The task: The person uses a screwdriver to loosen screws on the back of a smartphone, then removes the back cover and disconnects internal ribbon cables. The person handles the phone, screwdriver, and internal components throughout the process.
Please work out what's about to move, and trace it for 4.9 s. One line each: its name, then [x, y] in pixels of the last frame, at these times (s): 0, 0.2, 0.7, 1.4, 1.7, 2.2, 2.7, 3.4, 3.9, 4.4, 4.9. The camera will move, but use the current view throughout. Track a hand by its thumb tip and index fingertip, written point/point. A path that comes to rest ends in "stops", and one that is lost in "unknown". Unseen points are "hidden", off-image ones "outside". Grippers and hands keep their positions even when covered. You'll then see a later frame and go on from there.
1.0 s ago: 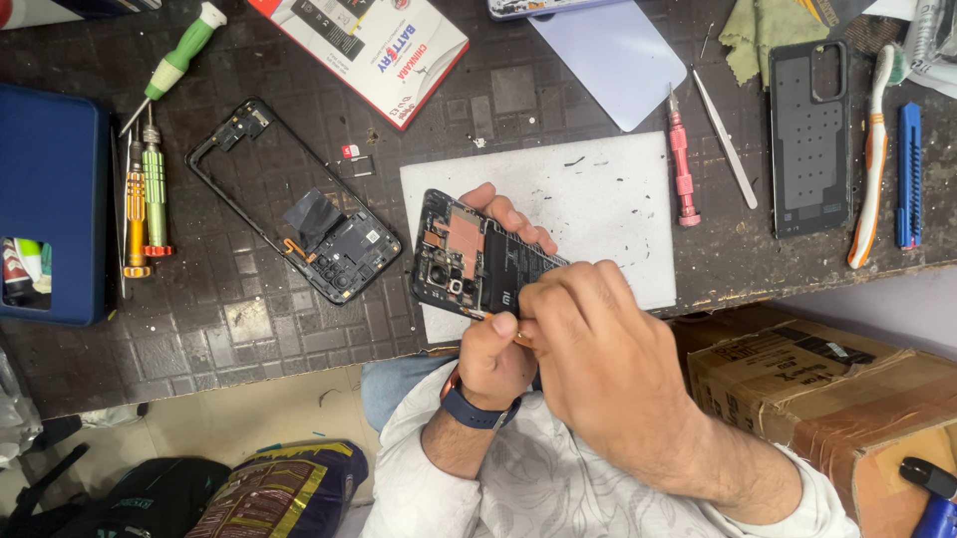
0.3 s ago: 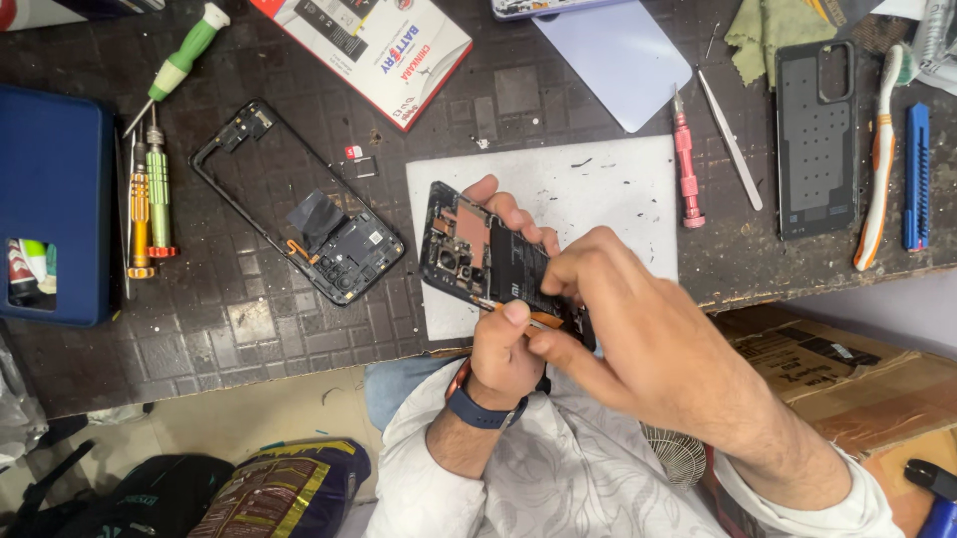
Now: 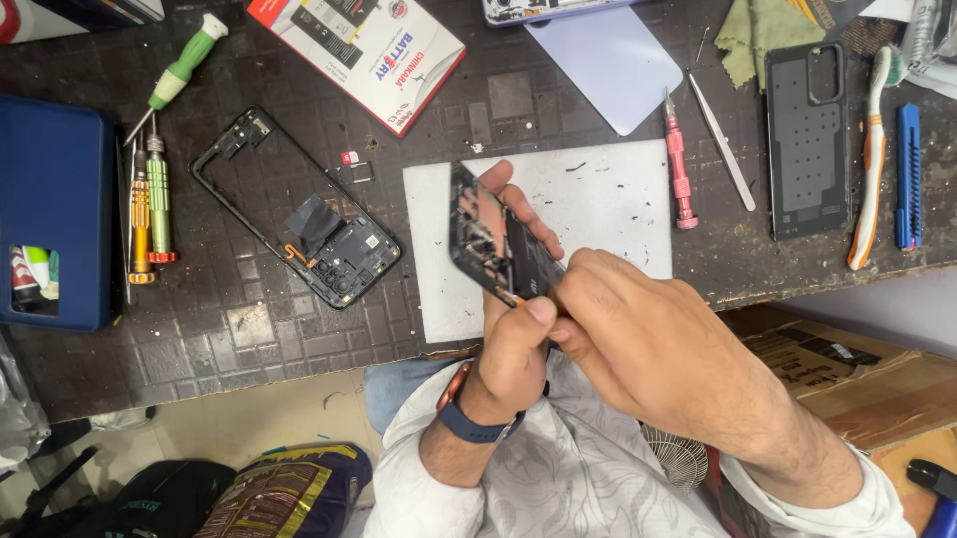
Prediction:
opened smartphone with battery and orange pull tab: [505, 257] [522, 266] [526, 265] [531, 262] [534, 265] [504, 268] [506, 267] [505, 264] [502, 263] [509, 265] [510, 267]
left hand: [554, 298]/[502, 174] [564, 342]/[533, 177] [538, 328]/[545, 184] [552, 327]/[545, 189] [556, 315]/[541, 191] [528, 321]/[503, 187] [518, 324]/[519, 184] [513, 335]/[519, 186] [497, 285]/[499, 180] [511, 278]/[506, 180] [513, 276]/[500, 181]
right hand: [554, 332]/[574, 311] [573, 345]/[589, 342] [539, 343]/[564, 323] [567, 311]/[572, 324] [566, 306]/[574, 315] [540, 339]/[553, 322] [545, 333]/[537, 314] [524, 337]/[537, 345] [520, 376]/[553, 349] [537, 359]/[561, 366] [556, 340]/[595, 353]

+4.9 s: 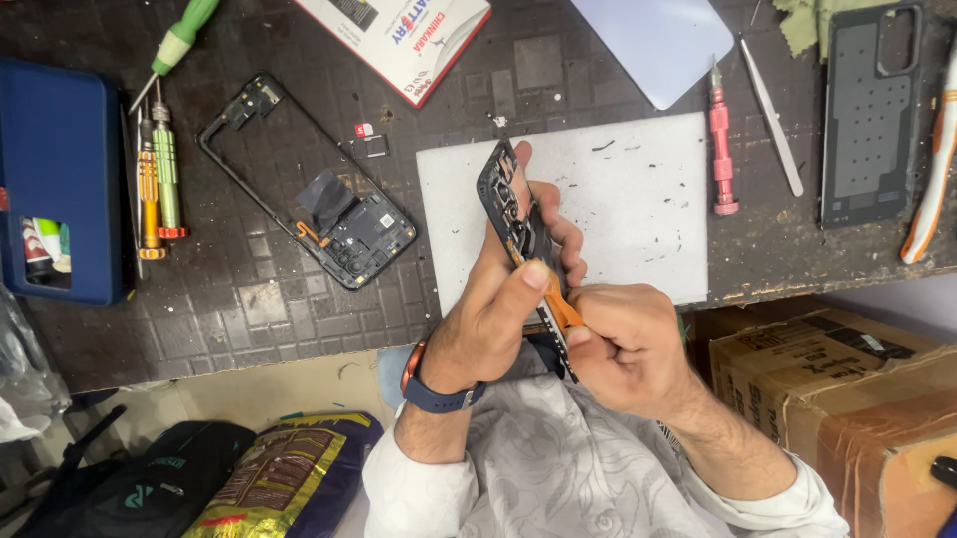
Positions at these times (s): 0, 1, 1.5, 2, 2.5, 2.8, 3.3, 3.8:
opened smartphone with battery and orange pull tab: [531, 251] [513, 251] [524, 250] [526, 254] [532, 259] [539, 263] [536, 250] [495, 258]
left hand: [537, 265]/[523, 157] [519, 267]/[499, 152] [533, 274]/[511, 152] [534, 276]/[510, 154] [513, 310]/[530, 165] [540, 292]/[540, 159] [503, 251]/[524, 148] [460, 249]/[482, 131]
right hand: [577, 329]/[618, 344] [548, 352]/[580, 345] [567, 333]/[608, 346] [579, 325]/[615, 340] [540, 324]/[575, 312] [553, 318]/[586, 324] [605, 269]/[616, 287] [552, 359]/[581, 325]

